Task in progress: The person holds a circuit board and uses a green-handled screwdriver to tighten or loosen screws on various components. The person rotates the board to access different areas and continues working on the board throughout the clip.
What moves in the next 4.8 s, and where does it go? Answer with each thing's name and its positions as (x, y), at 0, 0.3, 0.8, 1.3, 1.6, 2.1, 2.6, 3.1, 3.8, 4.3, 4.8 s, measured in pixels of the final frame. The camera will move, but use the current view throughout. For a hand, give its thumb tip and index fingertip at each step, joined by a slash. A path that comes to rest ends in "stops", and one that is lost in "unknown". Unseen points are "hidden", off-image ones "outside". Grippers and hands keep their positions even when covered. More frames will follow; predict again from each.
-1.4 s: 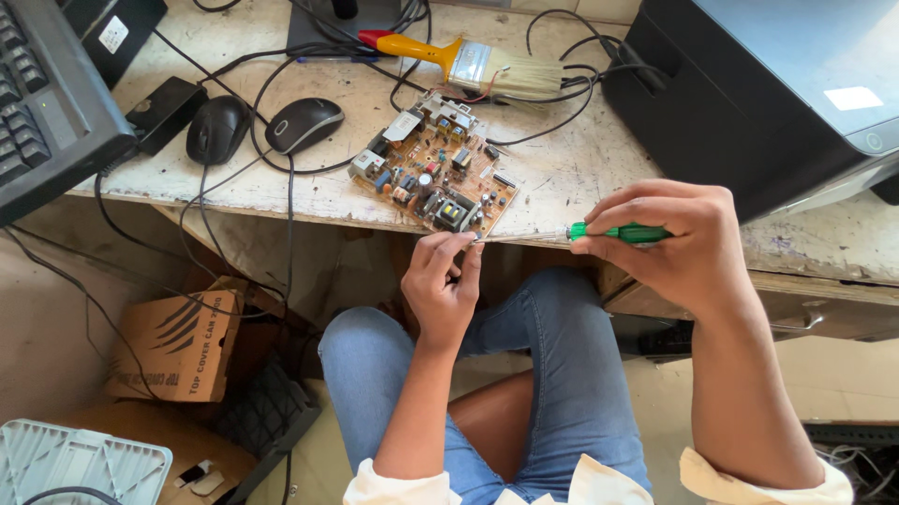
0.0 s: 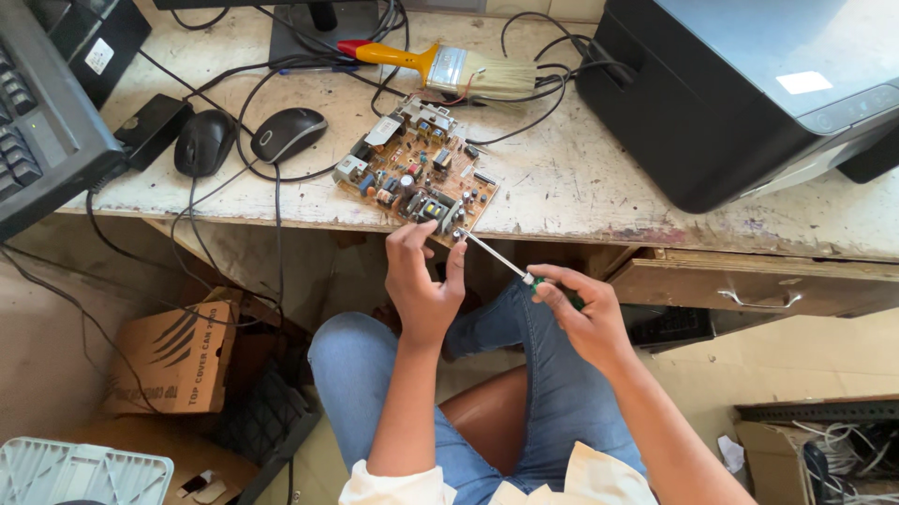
green-handled screwdriver: (530, 279) (526, 269) (531, 254) (532, 245) (533, 242) (530, 237) (528, 234) (528, 241) (525, 254) (520, 268) (522, 260)
left hand: (462, 241)/(436, 223) (456, 239)/(437, 230) (456, 238)/(437, 228) (456, 237)/(439, 229) (456, 237)/(440, 233) (454, 238)/(447, 230) (452, 239)/(446, 229) (452, 239)/(446, 230) (443, 237)/(435, 229) stops
right hand: (540, 289)/(533, 270) (536, 277)/(529, 257) (539, 265)/(533, 242) (543, 258)/(533, 236) (546, 258)/(536, 236) (544, 253)/(535, 235) (548, 249)/(534, 231) (533, 258)/(536, 232) (528, 271)/(543, 246) (518, 288)/(546, 266) (521, 280)/(550, 257)

